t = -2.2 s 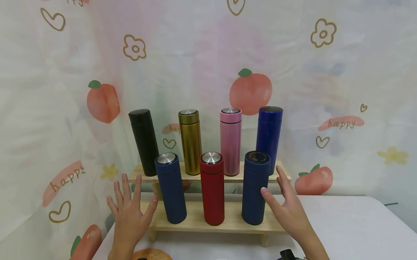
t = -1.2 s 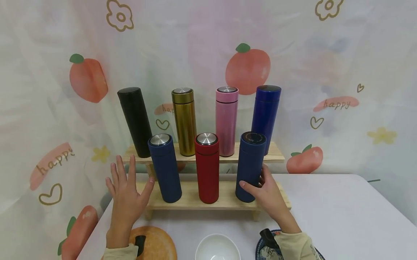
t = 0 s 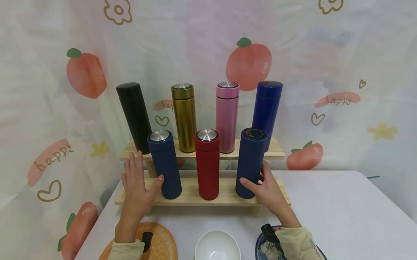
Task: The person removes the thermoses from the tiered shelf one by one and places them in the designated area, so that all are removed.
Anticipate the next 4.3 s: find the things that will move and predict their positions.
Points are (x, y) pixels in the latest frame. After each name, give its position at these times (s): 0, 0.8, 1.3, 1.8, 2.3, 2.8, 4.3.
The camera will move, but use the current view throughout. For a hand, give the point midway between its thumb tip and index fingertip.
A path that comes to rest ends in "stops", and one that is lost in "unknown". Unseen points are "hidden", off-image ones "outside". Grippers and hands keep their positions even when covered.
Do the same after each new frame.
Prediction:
navy thermos with black top: (250, 164) (249, 163) (250, 164) (249, 165) (250, 165) (249, 165) (271, 156)
left hand: (160, 164) (173, 169) (174, 169) (166, 162) (133, 177) (148, 191) (149, 192)
right hand: (256, 167) (256, 167) (256, 167) (256, 168) (255, 167) (256, 168) (274, 160)

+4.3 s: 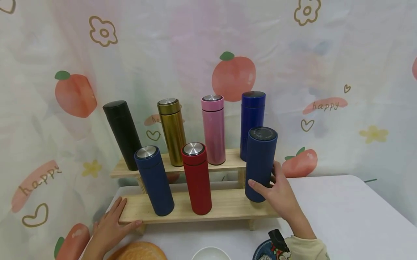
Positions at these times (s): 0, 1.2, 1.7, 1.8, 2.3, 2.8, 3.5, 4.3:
navy thermos with black top: (260, 165) (320, 160) (304, 171) (303, 172) (295, 177) (292, 175) (287, 166) (286, 165)
right hand: (264, 168) (321, 165) (309, 174) (307, 175) (299, 178) (298, 182) (291, 174) (298, 170)

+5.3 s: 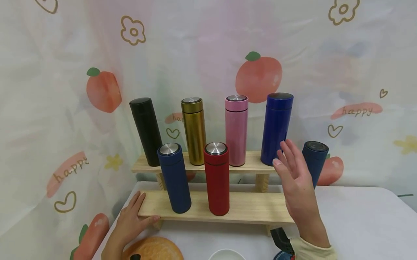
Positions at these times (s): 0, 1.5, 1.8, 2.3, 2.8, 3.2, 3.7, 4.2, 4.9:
red thermos: (218, 178) (217, 179) (219, 180) (228, 179) (252, 169) (279, 162) (314, 157) (336, 160) (331, 174)
right hand: (287, 149) (223, 177) (225, 177) (234, 175) (258, 167) (283, 160) (316, 157) (339, 159) (338, 173)

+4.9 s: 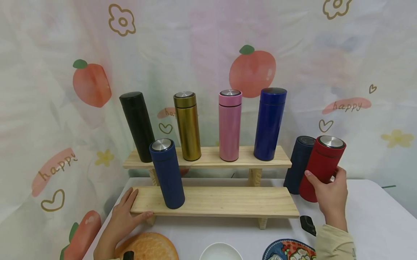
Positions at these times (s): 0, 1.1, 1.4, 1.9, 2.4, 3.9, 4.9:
right hand: (328, 167) (327, 180) (330, 177) (331, 174) (331, 180) (274, 160) (221, 159)

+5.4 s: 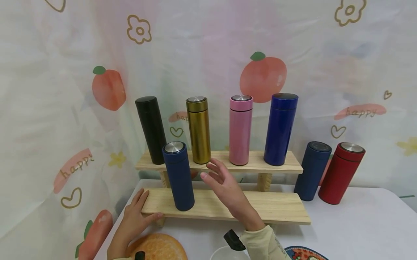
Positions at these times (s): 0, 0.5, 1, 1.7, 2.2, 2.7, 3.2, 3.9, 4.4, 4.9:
navy thermos with silver top: (179, 176) (179, 176) (179, 177) (179, 176) (186, 178) (202, 177) (222, 176) (247, 175) (270, 175) (293, 175)
right hand: (213, 166) (198, 169) (189, 170) (184, 172) (191, 173) (208, 171) (227, 169) (252, 169) (275, 170) (298, 170)

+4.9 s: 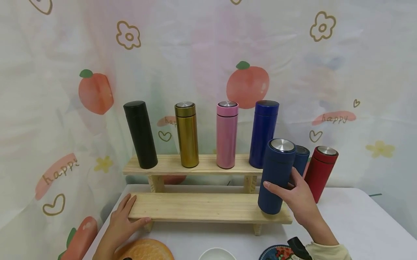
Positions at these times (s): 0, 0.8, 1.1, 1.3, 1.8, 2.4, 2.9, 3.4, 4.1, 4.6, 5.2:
navy thermos with silver top: (276, 176) (314, 182) (327, 186) (335, 188) (346, 190) (351, 190) (348, 184) (343, 177) (342, 175) (342, 175) (339, 177)
right hand: (280, 171) (319, 175) (333, 178) (342, 180) (353, 185) (359, 187) (356, 182) (351, 175) (349, 174) (356, 167) (365, 132)

